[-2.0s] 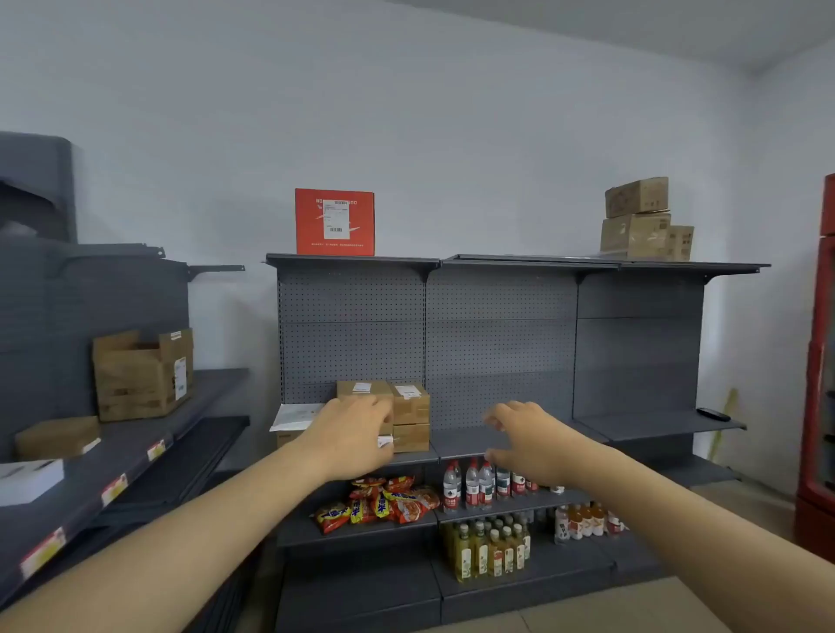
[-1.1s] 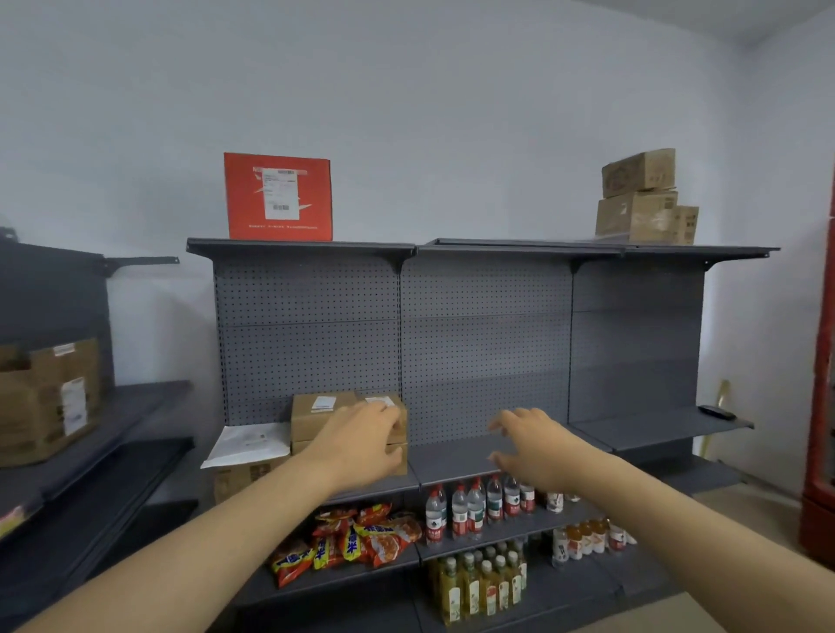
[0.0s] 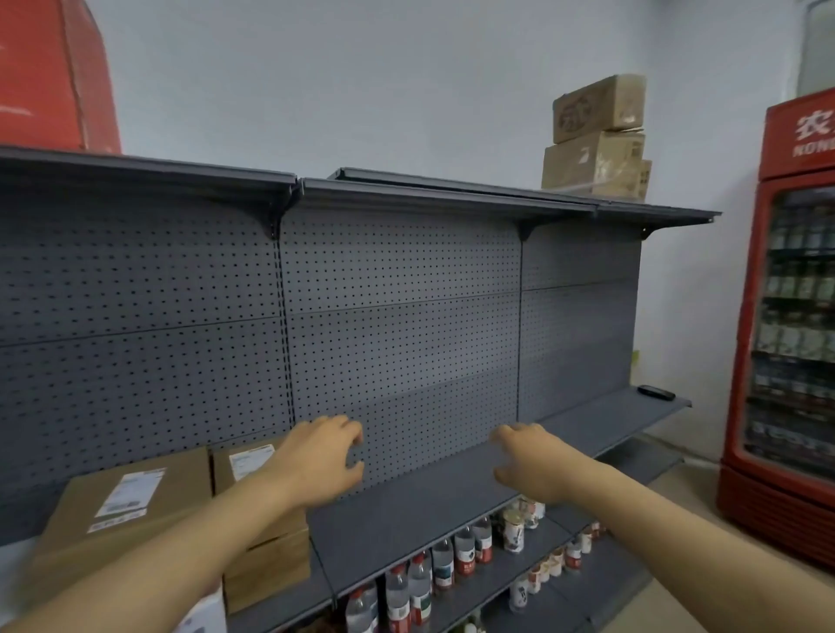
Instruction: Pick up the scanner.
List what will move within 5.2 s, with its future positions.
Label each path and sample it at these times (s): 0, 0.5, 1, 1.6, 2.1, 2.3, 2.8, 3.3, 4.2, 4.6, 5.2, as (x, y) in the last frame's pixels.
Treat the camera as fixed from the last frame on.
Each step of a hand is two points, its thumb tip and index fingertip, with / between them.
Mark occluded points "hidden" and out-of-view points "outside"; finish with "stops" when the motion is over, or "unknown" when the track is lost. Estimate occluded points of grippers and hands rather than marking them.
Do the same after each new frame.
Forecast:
left hand: (371, 457)/(367, 437) (444, 394)/(442, 383) (532, 373)/(530, 366) (638, 362)/(640, 357) (692, 345)/(692, 342) (694, 345)/(695, 342) (703, 336)/(701, 333) (726, 336)/(723, 333) (702, 344)/(697, 341) (685, 348)/(676, 348) (658, 372)/(647, 373)
right hand: (495, 467)/(491, 434) (513, 406)/(514, 390) (575, 392)/(578, 380) (677, 377)/(688, 367) (738, 359)/(750, 349) (740, 359)/(750, 351) (746, 347)/(755, 342) (766, 344)/(770, 340) (728, 348)/(725, 345) (706, 349)/(699, 347) (670, 372)/(666, 373)

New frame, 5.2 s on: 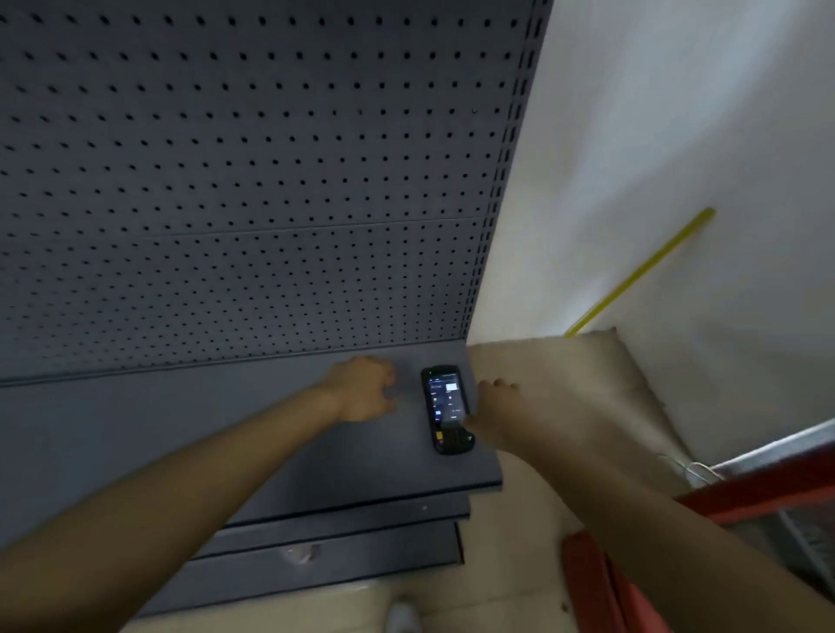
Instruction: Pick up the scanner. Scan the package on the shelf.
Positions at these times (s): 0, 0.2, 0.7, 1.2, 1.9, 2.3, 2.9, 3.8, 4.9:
black handheld scanner: (447, 409) (447, 409) (447, 405) (439, 404) (135, 437) outside hidden hidden hidden
left hand: (399, 402)/(392, 377) (387, 409)/(383, 387) (386, 413)/(376, 400) (364, 405)/(357, 389) (37, 550)/(8, 528) outside unknown
right hand: (469, 407)/(485, 389) (446, 409)/(477, 395) (423, 425)/(469, 402) (417, 429)/(437, 422) (85, 501)/(122, 449) outside unknown

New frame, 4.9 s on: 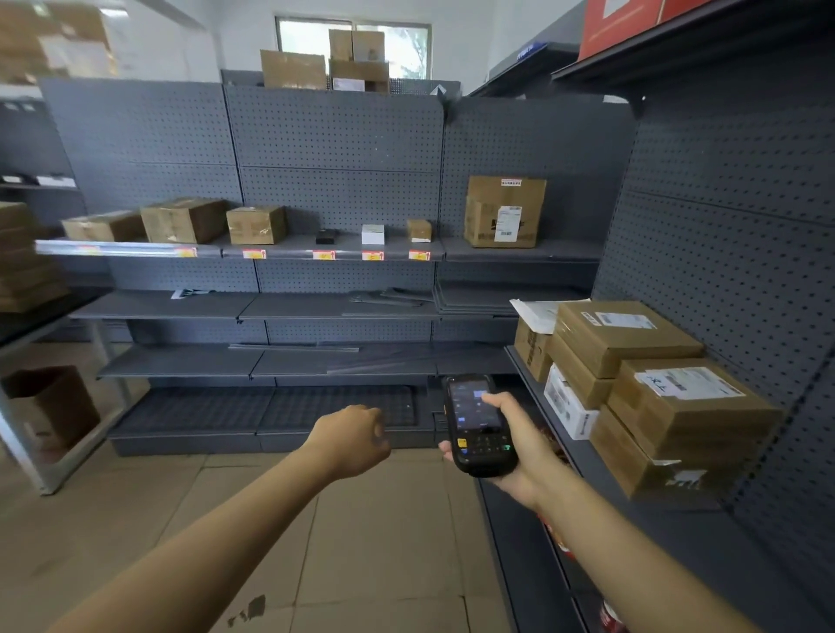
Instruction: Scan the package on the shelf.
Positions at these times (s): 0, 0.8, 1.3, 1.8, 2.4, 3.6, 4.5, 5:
black handheld scanner: (478, 424) (485, 341) (542, 316) (609, 331) (682, 393) (646, 426) (621, 448) (618, 434)
small cardboard box labeled 汶上: (689, 407) (689, 407) (689, 407) (689, 407) (689, 407) (646, 423) (635, 432) (642, 424)
left hand: (385, 433)/(380, 429) (436, 337)/(434, 337) (505, 306)/(504, 307) (578, 309)/(577, 315) (647, 366)/(667, 367) (613, 391)/(621, 379) (587, 390)/(617, 407) (593, 391)/(618, 392)
right hand: (477, 398)/(461, 412) (483, 326)/(474, 336) (543, 302)/(534, 312) (613, 319)/(611, 326) (681, 375)/(698, 403) (650, 406)/(660, 429) (620, 427)/(635, 455) (591, 416)/(634, 441)

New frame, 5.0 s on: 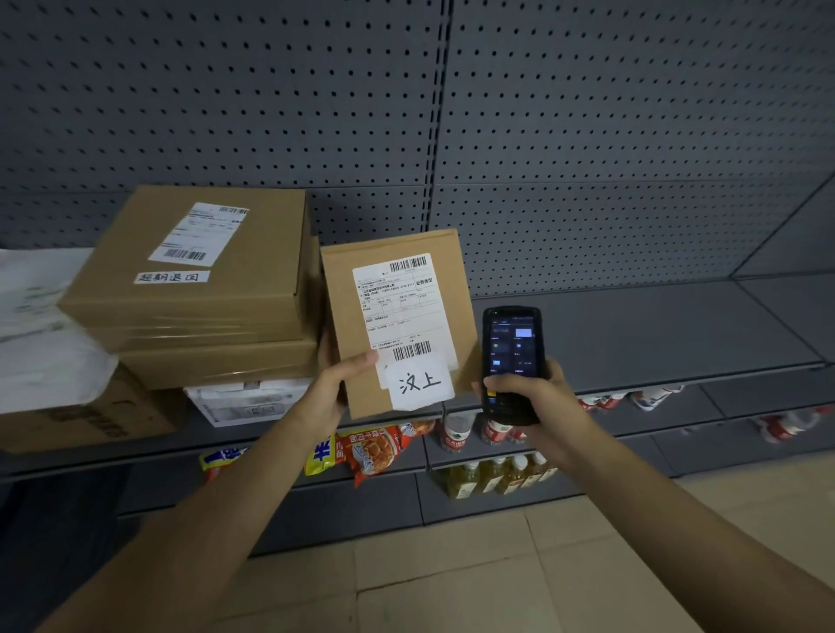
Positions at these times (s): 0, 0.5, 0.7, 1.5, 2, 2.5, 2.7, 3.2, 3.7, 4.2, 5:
black handheld scanner: (513, 364) (541, 361) (547, 368) (554, 377) (531, 354) (595, 310) (618, 308) (624, 296) (592, 295) (548, 274) (440, 300)
small cardboard box labeled 汶上: (399, 324) (419, 258) (418, 242) (416, 242) (436, 256) (502, 285) (525, 287) (545, 300) (538, 301) (551, 305) (551, 305)
small taped cardboard box labeled 济宁: (385, 357) (385, 357) (385, 357) (385, 357) (385, 357) (385, 357) (385, 357) (385, 357) (385, 357) (385, 357) (391, 276)
left hand: (380, 359)/(361, 325) (403, 299)/(356, 246) (407, 285)/(354, 235) (404, 284)/(344, 228) (417, 294)/(359, 246) (497, 307)/(481, 298) (526, 299)/(511, 299) (550, 290)/(540, 306) (541, 292)/(523, 294) (461, 284)/(449, 272) (388, 323)/(354, 296)
right hand: (482, 386)/(505, 349) (514, 403)/(500, 311) (519, 408)/(493, 322) (530, 416)/(496, 342) (497, 394)/(487, 323) (546, 347)/(595, 288) (574, 337)/(615, 288) (602, 313)/(610, 287) (573, 311)/(584, 288) (527, 292)/(545, 257) (423, 319)/(436, 280)

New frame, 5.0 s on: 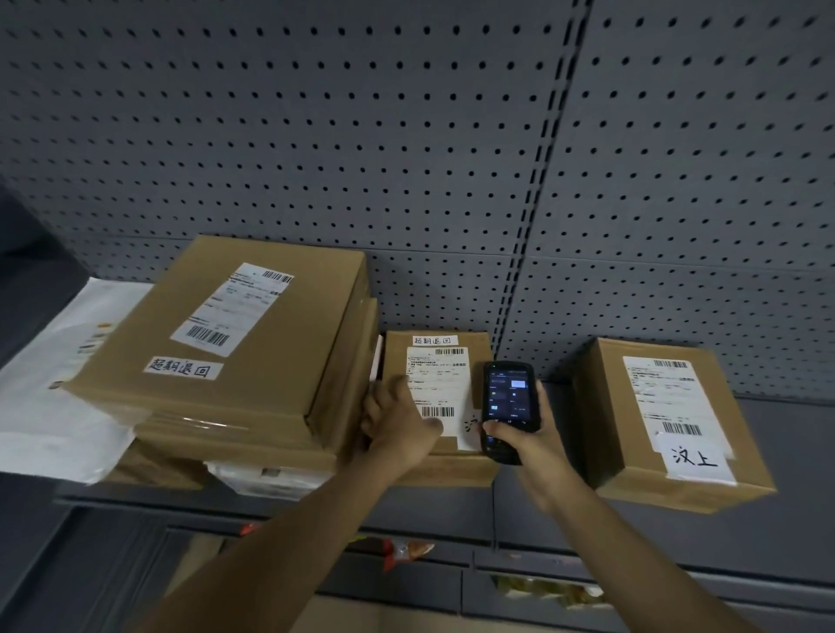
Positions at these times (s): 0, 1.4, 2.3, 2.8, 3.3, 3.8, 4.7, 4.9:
black handheld scanner: (510, 410) (557, 571) (726, 506) hidden hidden hidden hidden hidden
small taped cardboard box labeled 济宁: (437, 402) (461, 508) (501, 372) (517, 189) (569, 287) (539, 316) (516, 305) (521, 304)
left hand: (440, 420)/(406, 374) (426, 573)/(424, 519) (435, 524)/(383, 354) (443, 555)/(302, 187) outside/(321, 256) (475, 629)/(342, 301) (461, 497)/(368, 290) (471, 495)/(385, 291)
right hand: (482, 435)/(510, 378) (521, 610)/(581, 520) (639, 578)/(785, 407) unknown

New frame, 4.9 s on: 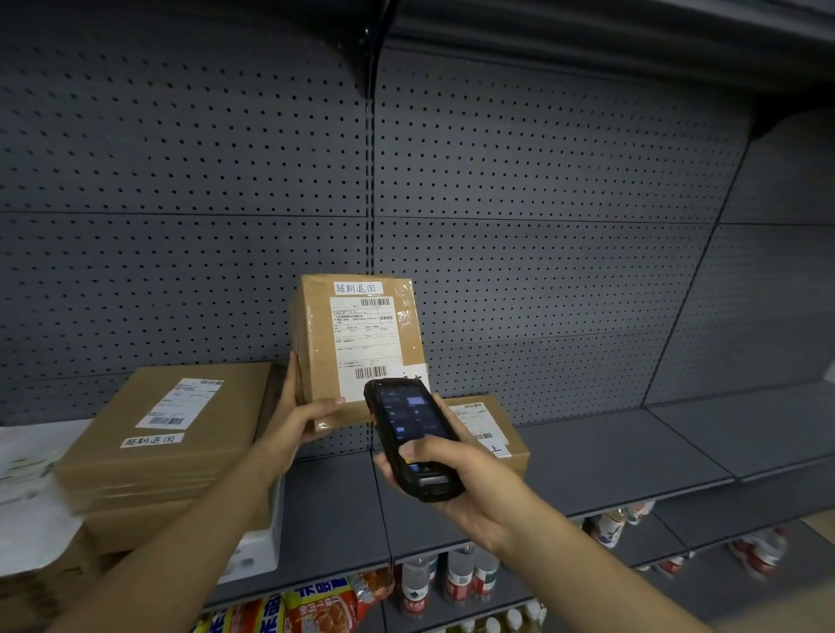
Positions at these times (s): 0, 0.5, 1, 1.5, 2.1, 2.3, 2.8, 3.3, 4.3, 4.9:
black handheld scanner: (416, 437) (444, 429) (549, 393) (544, 391) (531, 382) (490, 368) (320, 389) (260, 419) (254, 429) (239, 456)
small taped cardboard box labeled 济宁: (360, 348) (387, 363) (470, 383) (479, 390) (476, 396) stops
large flat cardboard box with shipping label: (172, 428) (172, 428) (172, 428) (172, 428) (172, 428) (172, 428) (172, 428) (196, 430) (193, 409) (254, 337)
left hand: (347, 405)/(302, 350) (376, 413)/(341, 366) (466, 399)/(443, 394) (478, 390)/(470, 407) (460, 388)/(428, 401) (413, 374)/(374, 378) (198, 378)/(181, 355) (116, 426)/(103, 425) (112, 422)/(124, 422) (175, 409)/(141, 350)
right hand: (395, 469)/(392, 404) (423, 454)/(430, 396) (528, 401)/(549, 368) (527, 395)/(537, 372) (513, 393)/(531, 358) (474, 380)/(484, 345) (301, 405)/(310, 371) (231, 437)/(258, 397) (222, 449)/(253, 402) (197, 498)/(211, 418)

